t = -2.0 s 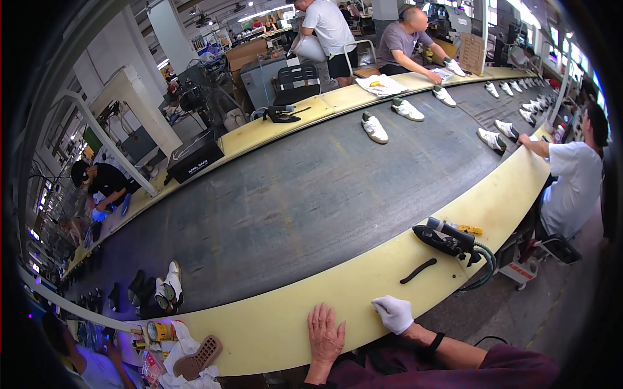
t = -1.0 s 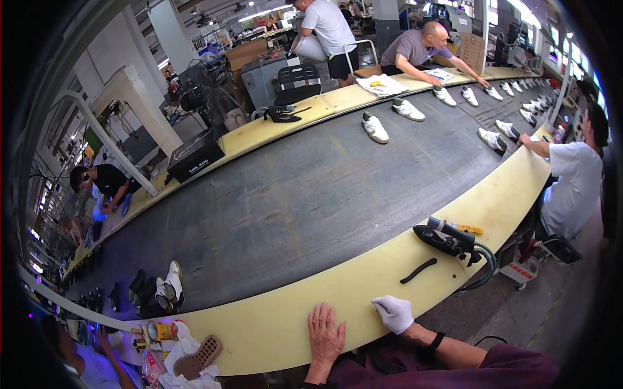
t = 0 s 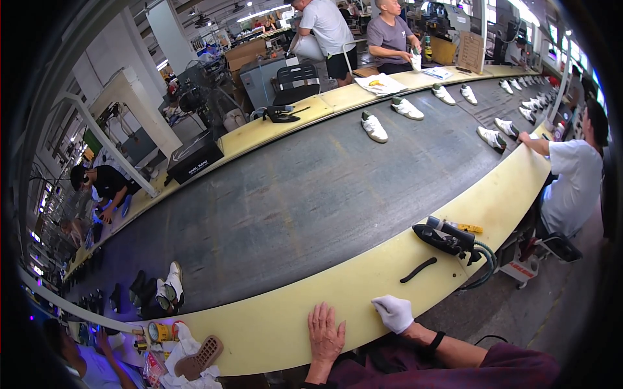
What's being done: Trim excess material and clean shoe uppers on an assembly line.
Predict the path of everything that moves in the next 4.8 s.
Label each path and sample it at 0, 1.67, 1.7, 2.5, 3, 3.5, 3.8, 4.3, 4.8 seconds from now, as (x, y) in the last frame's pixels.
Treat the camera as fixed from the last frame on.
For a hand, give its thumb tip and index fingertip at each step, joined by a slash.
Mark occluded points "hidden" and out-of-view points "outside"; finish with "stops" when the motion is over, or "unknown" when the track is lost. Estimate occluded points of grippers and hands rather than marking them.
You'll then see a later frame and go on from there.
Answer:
black leather shoe with strap: hidden hidden hidden (530, 282) (462, 260) (428, 295) stops

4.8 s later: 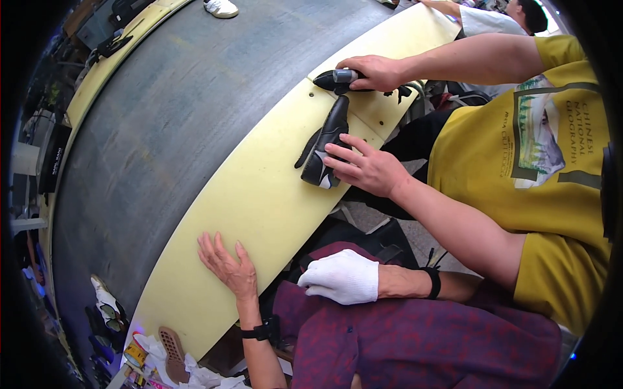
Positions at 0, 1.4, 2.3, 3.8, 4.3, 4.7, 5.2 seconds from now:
black leather shoe with strap: (327, 143) (268, 184) (254, 198) (231, 185) (225, 196) stops
crumpled white tissue paper: hidden hidden hidden (212, 378) (212, 378) outside outside
left hand: (236, 246)/(215, 234) (290, 216)/(252, 193) (259, 222)/(240, 203) (229, 201)/(221, 188) (203, 369)/(198, 374) outside outside
right hand: (309, 294)/(305, 286) (283, 204)/(287, 197) (278, 200)/(264, 186) (253, 190)/(230, 195) (231, 175)/(218, 181) (206, 175)/(196, 180) (215, 383)/(186, 386)

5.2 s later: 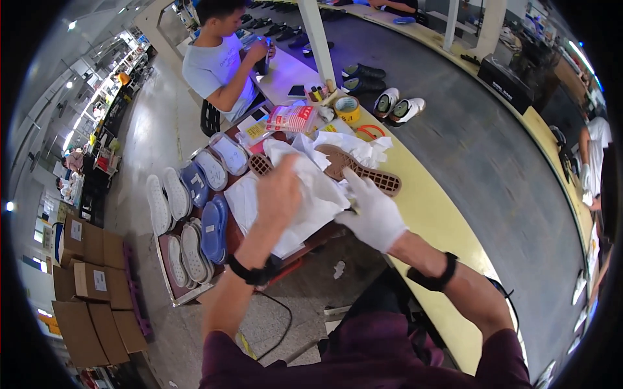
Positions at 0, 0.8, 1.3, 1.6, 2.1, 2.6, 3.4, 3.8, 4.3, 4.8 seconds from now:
black leather shoe with strap: (479, 291) (479, 291) (479, 291) (479, 291) (479, 291) (479, 291) (479, 291) (479, 291) (485, 292) (489, 308)
crumpled white tissue paper: (313, 190) (350, 161) (351, 178) (360, 181) (344, 217) (446, 243) (445, 305) (466, 295) (505, 315) (478, 314)
left hand: (292, 176)/(296, 161) (339, 171)/(316, 138) (334, 184)/(316, 145) (331, 174)/(322, 141) (320, 170)/(317, 146) (373, 224)/(382, 199) (454, 300)/(453, 296) (465, 300)/(466, 305) (474, 285)/(476, 271) (462, 318)/(481, 295)
right hand: (344, 219)/(347, 177) (355, 181)/(350, 166) (322, 159)/(322, 148) (339, 173)/(337, 166) (330, 198)/(328, 190) (475, 218)/(469, 223) (451, 317)/(459, 312) (460, 315)/(469, 309) (504, 327)/(500, 324) (475, 327)/(486, 315)

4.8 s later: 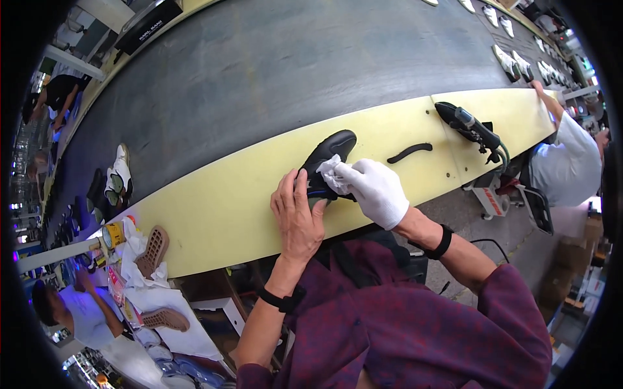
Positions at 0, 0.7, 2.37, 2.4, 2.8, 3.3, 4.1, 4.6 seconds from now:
black leather shoe with strap: (326, 163) (326, 165) (310, 168) (304, 169) (183, 225) (293, 179) (310, 173) (322, 168)
crumpled white tissue paper: (333, 175) (339, 185) (328, 183) (323, 185) (174, 237) (295, 198) (321, 202) (344, 195)
small black iron with hose: (465, 125) (465, 125) (465, 125) (465, 125) (465, 125) (465, 125) (476, 108) (493, 111)
left hand: (325, 201)/(301, 170) (319, 194)/(303, 162) (323, 190)/(300, 162) (318, 192)/(295, 165) (190, 258)/(177, 252) (276, 202)/(268, 182) (300, 204)/(288, 182) (314, 206)/(313, 174)
right hand: (349, 186)/(336, 169) (350, 198)/(343, 180) (345, 191)/(335, 184) (344, 193)/(332, 185) (384, 167)/(374, 151) (427, 163)/(429, 146) (481, 116)/(483, 111) (470, 134)/(475, 128)

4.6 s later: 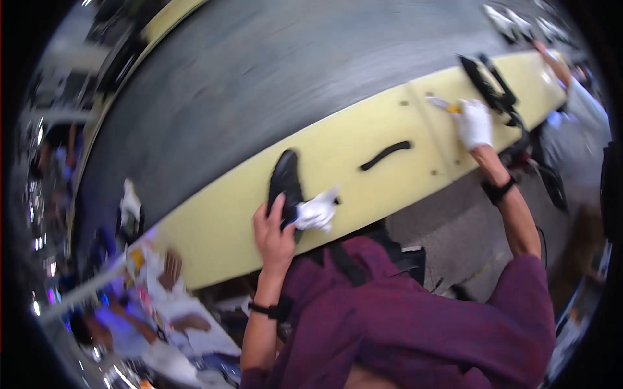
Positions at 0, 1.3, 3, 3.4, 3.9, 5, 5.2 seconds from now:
black leather shoe with strap: (286, 193) (282, 192) (264, 199) stops
crumpled white tissue paper: (315, 211) (317, 194) (292, 190) (290, 187) (282, 183) (288, 185) (279, 185)
yellow utility knife: (448, 106) (315, 209) (308, 203) (304, 198) (291, 194) (296, 202) (289, 194)
left hand: (290, 224)/(279, 198) (298, 216)/(260, 194) (244, 192)/(256, 191) (245, 194)/(251, 192) (244, 191)/(249, 189) stops
right hand: (454, 114)/(459, 107) (314, 213)/(323, 218) (310, 209)/(326, 211) (304, 203)/(322, 205) (292, 203)/(309, 205) (296, 210)/(311, 210) (288, 199)/(306, 194)

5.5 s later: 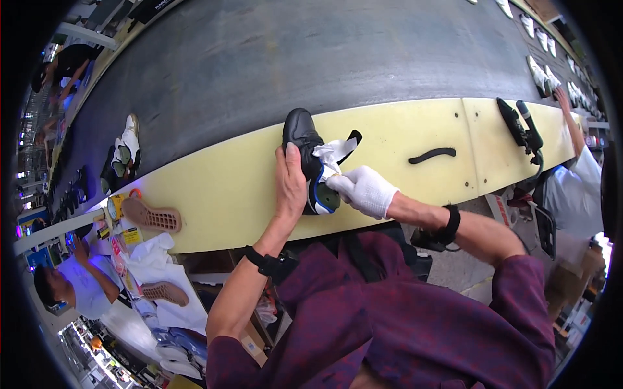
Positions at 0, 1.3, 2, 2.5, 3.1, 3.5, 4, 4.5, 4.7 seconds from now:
black leather shoe with strap: (309, 159) (322, 160) (319, 159) (316, 157) (320, 159) (316, 159) stops
crumpled white tissue paper: (332, 156) (349, 158) (348, 157) (343, 158) (346, 164) (342, 167) (344, 172) (342, 179) (337, 181)
yellow utility knife: (332, 176) (351, 176) (352, 177) (340, 180) (357, 169) (355, 170) (351, 180) stops
left hand: (290, 143)/(295, 146) (298, 143)/(306, 140) (293, 144)/(308, 137) (290, 146)/(302, 140) (291, 147)/(303, 141) (291, 150)/(302, 147) (291, 149)/(300, 144) (295, 150)/(304, 147) (293, 150)/(297, 142)
right hand: (327, 178)/(344, 199) (349, 182)/(362, 202) (351, 181)/(369, 188) (332, 186)/(348, 202) (357, 178)/(368, 188) (354, 178)/(371, 194) (345, 184)/(361, 206) (344, 188)/(359, 204) (335, 190)/(344, 203)

